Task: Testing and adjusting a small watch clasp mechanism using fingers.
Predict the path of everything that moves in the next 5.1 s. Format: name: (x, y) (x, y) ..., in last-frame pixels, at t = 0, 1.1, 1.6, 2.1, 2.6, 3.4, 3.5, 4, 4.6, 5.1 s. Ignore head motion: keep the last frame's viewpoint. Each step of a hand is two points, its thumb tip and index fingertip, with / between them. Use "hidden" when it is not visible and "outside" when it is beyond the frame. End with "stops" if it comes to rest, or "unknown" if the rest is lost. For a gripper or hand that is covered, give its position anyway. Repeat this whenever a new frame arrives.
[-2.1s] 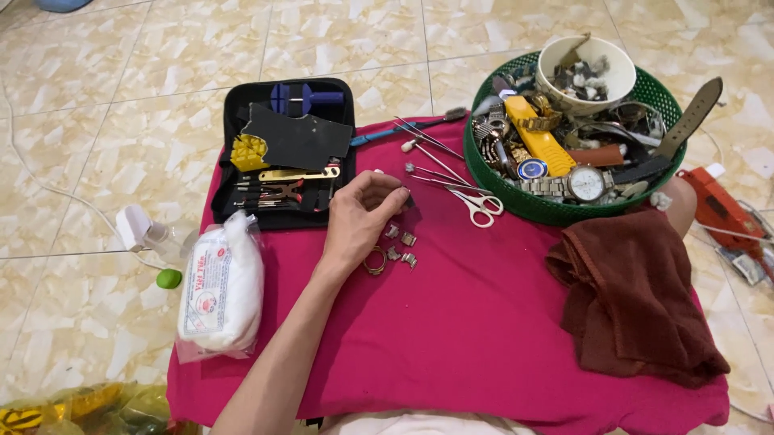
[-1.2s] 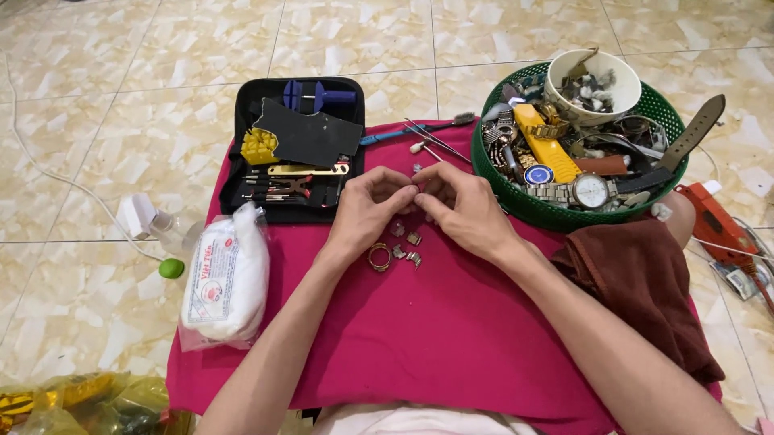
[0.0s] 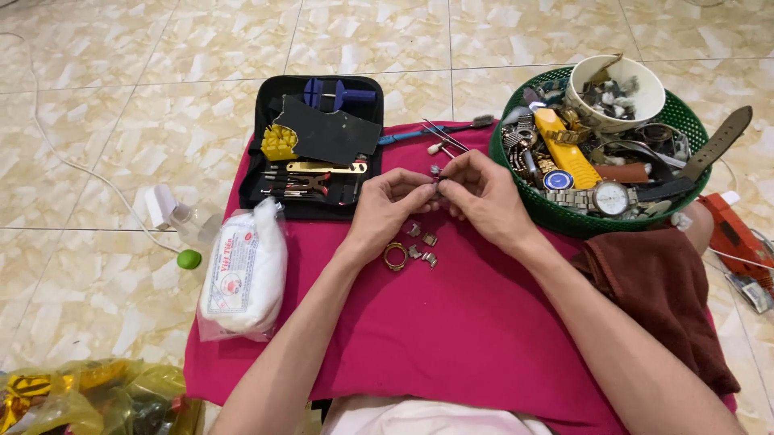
right hand: (443, 187)/(443, 173) (458, 185)/(453, 176) (444, 188)/(440, 178) (444, 188)/(441, 177) (444, 190)/(440, 179) (445, 189)/(442, 178) (447, 185)/(445, 173) (448, 184)/(446, 173) (463, 184)/(460, 177) (444, 184)/(442, 173)

